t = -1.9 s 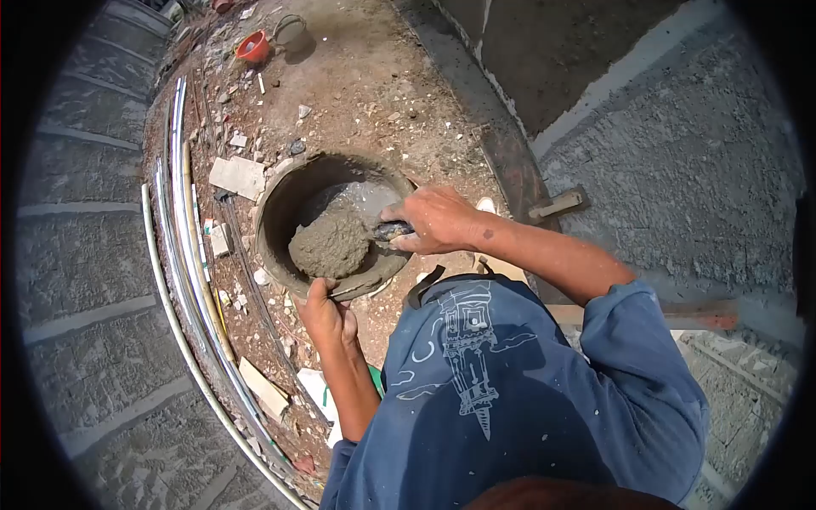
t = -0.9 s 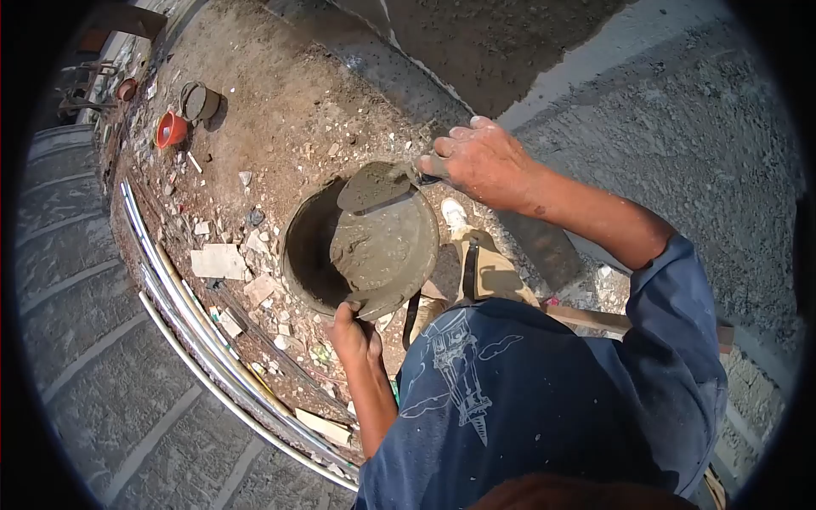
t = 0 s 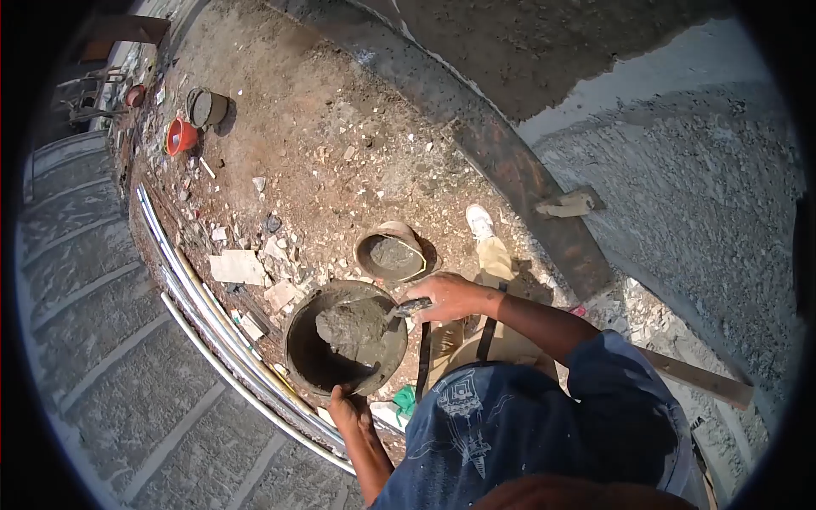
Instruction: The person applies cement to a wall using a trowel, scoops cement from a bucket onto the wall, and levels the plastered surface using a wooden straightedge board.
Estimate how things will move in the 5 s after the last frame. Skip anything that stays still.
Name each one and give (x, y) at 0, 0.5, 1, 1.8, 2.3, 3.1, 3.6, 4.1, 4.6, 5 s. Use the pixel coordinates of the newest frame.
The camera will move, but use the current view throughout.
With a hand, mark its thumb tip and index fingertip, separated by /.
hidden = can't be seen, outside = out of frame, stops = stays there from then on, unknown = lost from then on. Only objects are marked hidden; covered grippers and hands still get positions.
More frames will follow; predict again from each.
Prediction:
dark cement bucket: (345, 339) (394, 284) (353, 341) (391, 329) (404, 317) (359, 353) (444, 274) (329, 391) (250, 372) (295, 305)
steel trowel: (380, 315) (483, 161) (392, 346) (623, 123) (456, 290) (428, 296) (513, 224) (378, 368) (269, 393) (349, 106)
left hand: (337, 384)/(348, 379) (379, 341)/(370, 328) (346, 385)/(321, 359) (378, 374)/(379, 375) (385, 372)/(361, 338) (352, 386)/(360, 385) (424, 316)/(423, 310) (331, 422)/(299, 395) (268, 415)/(250, 402) (294, 353)/(303, 351)
right hand: (422, 319)/(407, 300) (559, 201)/(542, 161) (421, 353)/(406, 333) (647, 174)/(645, 150) (495, 306)/(477, 287) (459, 302)/(445, 291) (559, 242)/(548, 221) (419, 373)/(417, 354) (297, 397)/(283, 372) (385, 105)/(381, 107)

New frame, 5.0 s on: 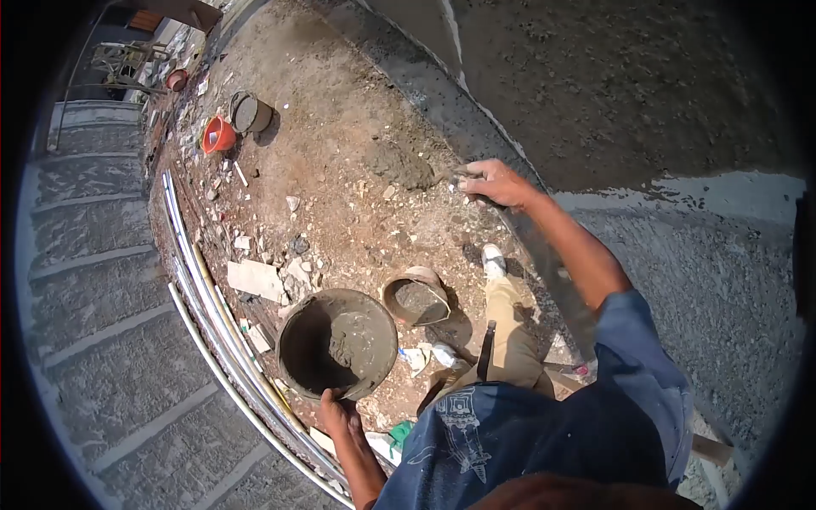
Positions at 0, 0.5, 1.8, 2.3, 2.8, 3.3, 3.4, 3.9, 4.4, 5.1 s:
dark cement bucket: (337, 344) (371, 308) (342, 320) (324, 302) (250, 365) (278, 318) (291, 327) (300, 323) (225, 334) (274, 322)
steel trowel: (427, 172) (383, 270) outside (337, 306) (301, 353) (315, 188) outside (342, 264) (264, 369) hidden
left hand: (330, 389)/(339, 388) (352, 355)/(337, 332) (327, 364)/(338, 363) (319, 357)/(283, 326) (264, 409)/(229, 379) (281, 378)/(264, 360) (292, 381)/(275, 362) (300, 380)/(259, 342) (237, 397)/(207, 368) (279, 372)/(262, 357)
right hand: (463, 181)/(455, 179) (436, 271)/(413, 257) (557, 11)/(554, 15) (387, 315)/(367, 296) (332, 361)/(315, 330) (380, 180)/(385, 179) (509, 3)/(504, 7) (412, 294)/(372, 266) (305, 374)/(278, 338) unknown

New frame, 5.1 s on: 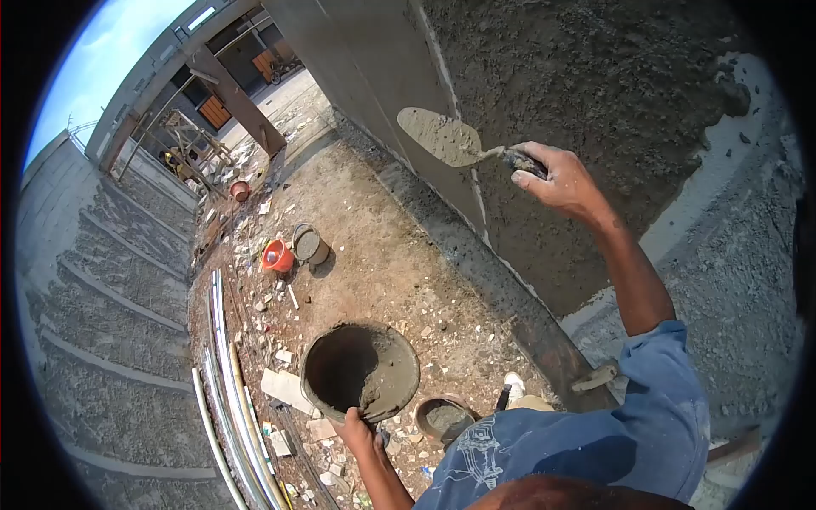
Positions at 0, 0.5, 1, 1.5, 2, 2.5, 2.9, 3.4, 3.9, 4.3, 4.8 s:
dark cement bucket: (360, 372) (373, 405) (340, 430) (336, 346) (335, 270) (362, 222) (322, 193) (316, 183) (345, 141) (351, 144) (331, 152)
steel trowel: (467, 145) (354, 416) (331, 458) (335, 323) (353, 255) (365, 242) (312, 97) (332, 9) outside (357, 131) (348, 175)
left hand: (354, 409)/(341, 399) (369, 438)/(338, 413) (341, 463)/(312, 439) (334, 378)/(316, 363) (328, 299)/(314, 286) (341, 242)/(340, 234) (330, 184)/(338, 172) (333, 154)/(341, 141) (342, 141)/(349, 129) (330, 156)/(341, 136) (312, 162)/(325, 142)
right hand: (520, 177)/(516, 156) (388, 425)/(386, 415) (361, 468)/(364, 462) (365, 338)/(361, 332) (384, 257)/(369, 253) (371, 250)/(372, 252) (293, 138)/(321, 117) unknown

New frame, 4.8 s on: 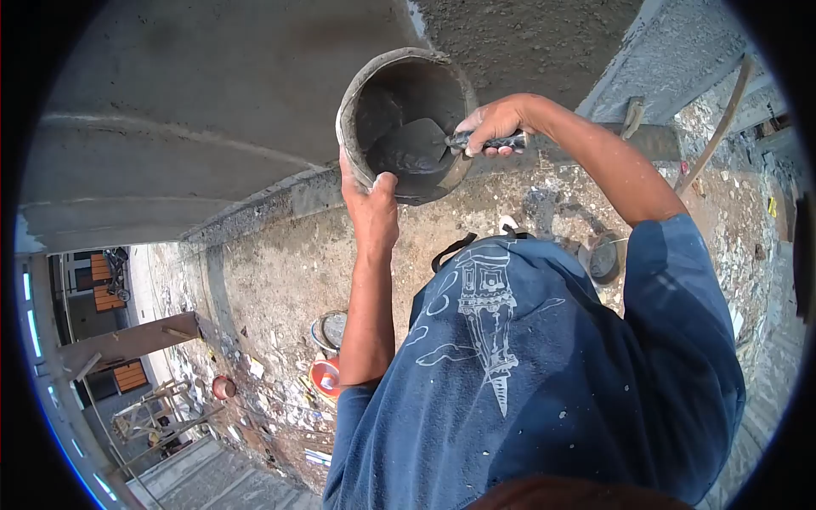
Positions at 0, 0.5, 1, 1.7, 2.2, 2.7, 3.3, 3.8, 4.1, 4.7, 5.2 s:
dark cement bucket: (407, 126) (429, 112) (372, 164) (341, 101) (356, 81) (304, 119) (290, 136) (357, 106) (352, 131) (365, 165) (356, 211)
steel trowel: (440, 142) (451, 124) hidden hidden (358, 49) (318, 118) (340, 116) (378, 126) hidden hidden (532, 149)
left hand: (389, 177)/(361, 135) (405, 154)/(393, 128) (364, 160)/(350, 138) (342, 120)/(321, 103) (346, 129)/(319, 105) (307, 165)/(280, 147) (291, 187)/(261, 161) (340, 159)/(320, 134) (333, 165)/(331, 157) (334, 142)/(332, 144) (350, 249)/(343, 248)
right hand: (475, 153)/(461, 154) (491, 157)/(464, 145) unknown

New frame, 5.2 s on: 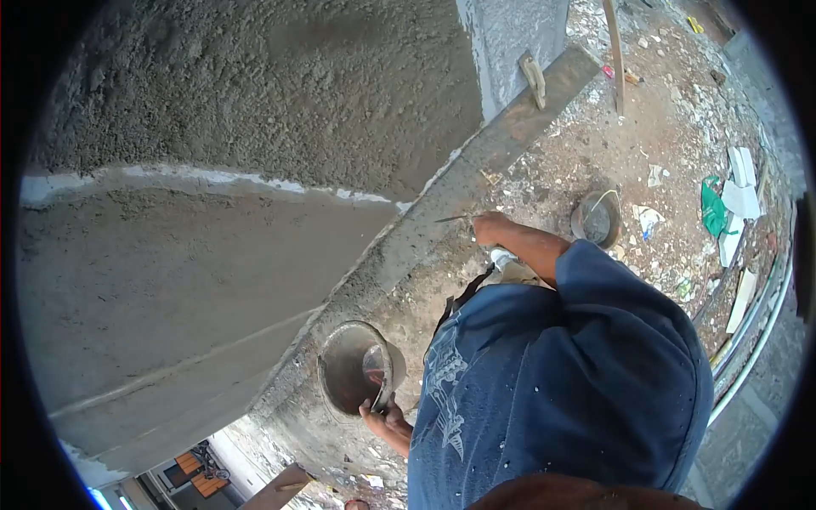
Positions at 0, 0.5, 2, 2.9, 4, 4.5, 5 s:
dark cement bucket: (360, 367) (386, 367) (512, 297) (492, 326) (468, 366) (493, 368) (502, 384)
steel trowel: (459, 219) (627, 322) (641, 221) (622, 240) (465, 352) (480, 358) (491, 385)
pale bucket with wire handle: (595, 219) (595, 219) (601, 234) (625, 323) stops
left hand: (373, 399)/(369, 397) (375, 390)/(382, 384) (501, 329)/(498, 329) (486, 356)/(484, 356) (485, 377)/(486, 376) (511, 383)/(519, 380) (526, 393)/(527, 391)
right hand: (487, 239)/(482, 235) (613, 337)/(617, 340) (629, 237)/(631, 241) (631, 275)/(631, 274) (580, 296)/(577, 290) (581, 291)/(577, 283) (582, 291)/(578, 282)

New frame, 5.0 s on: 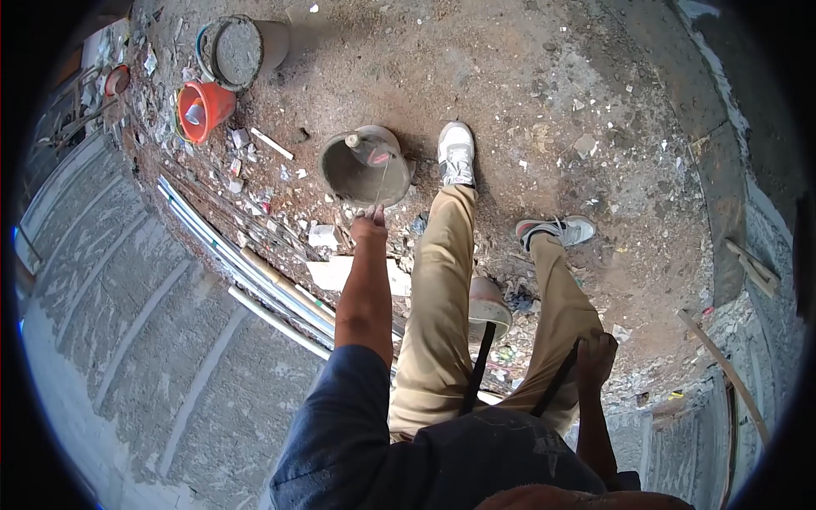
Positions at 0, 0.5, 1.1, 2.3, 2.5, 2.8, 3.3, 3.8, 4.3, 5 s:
dark cement bucket: (365, 167) (349, 164) (383, 170) stops
steel trowel: (356, 147) (321, 161) (337, 165) hidden hidden hidden hidden hidden hidden hidden
wooden hand float: (752, 268) (752, 268) (752, 268) (752, 268) (752, 268) (752, 268) (767, 287) (775, 331) (776, 364) hidden
long wooden straightedge board: (729, 370) (729, 370) (729, 370) (729, 370) (729, 370) (729, 370) (731, 397) (725, 402) (727, 401) (741, 434)
left hand: (359, 209)/(363, 206) (344, 178)/(366, 187) (430, 250)/(431, 241) (701, 341)/(693, 308) (764, 304)/(758, 293) (789, 342)/(787, 332) (770, 275)/(766, 262) (765, 303)/(765, 296) (759, 322)/(760, 311) (738, 349)/(721, 336)
right hand: (583, 342)/(596, 332) (585, 339)/(596, 330) (576, 355)/(593, 344) (667, 416)/(664, 407) (689, 422)/(685, 415) (726, 428)/(724, 423) (745, 389)/(742, 391) (742, 387)/(740, 388) (743, 387)/(742, 388) (755, 435)/(754, 436)

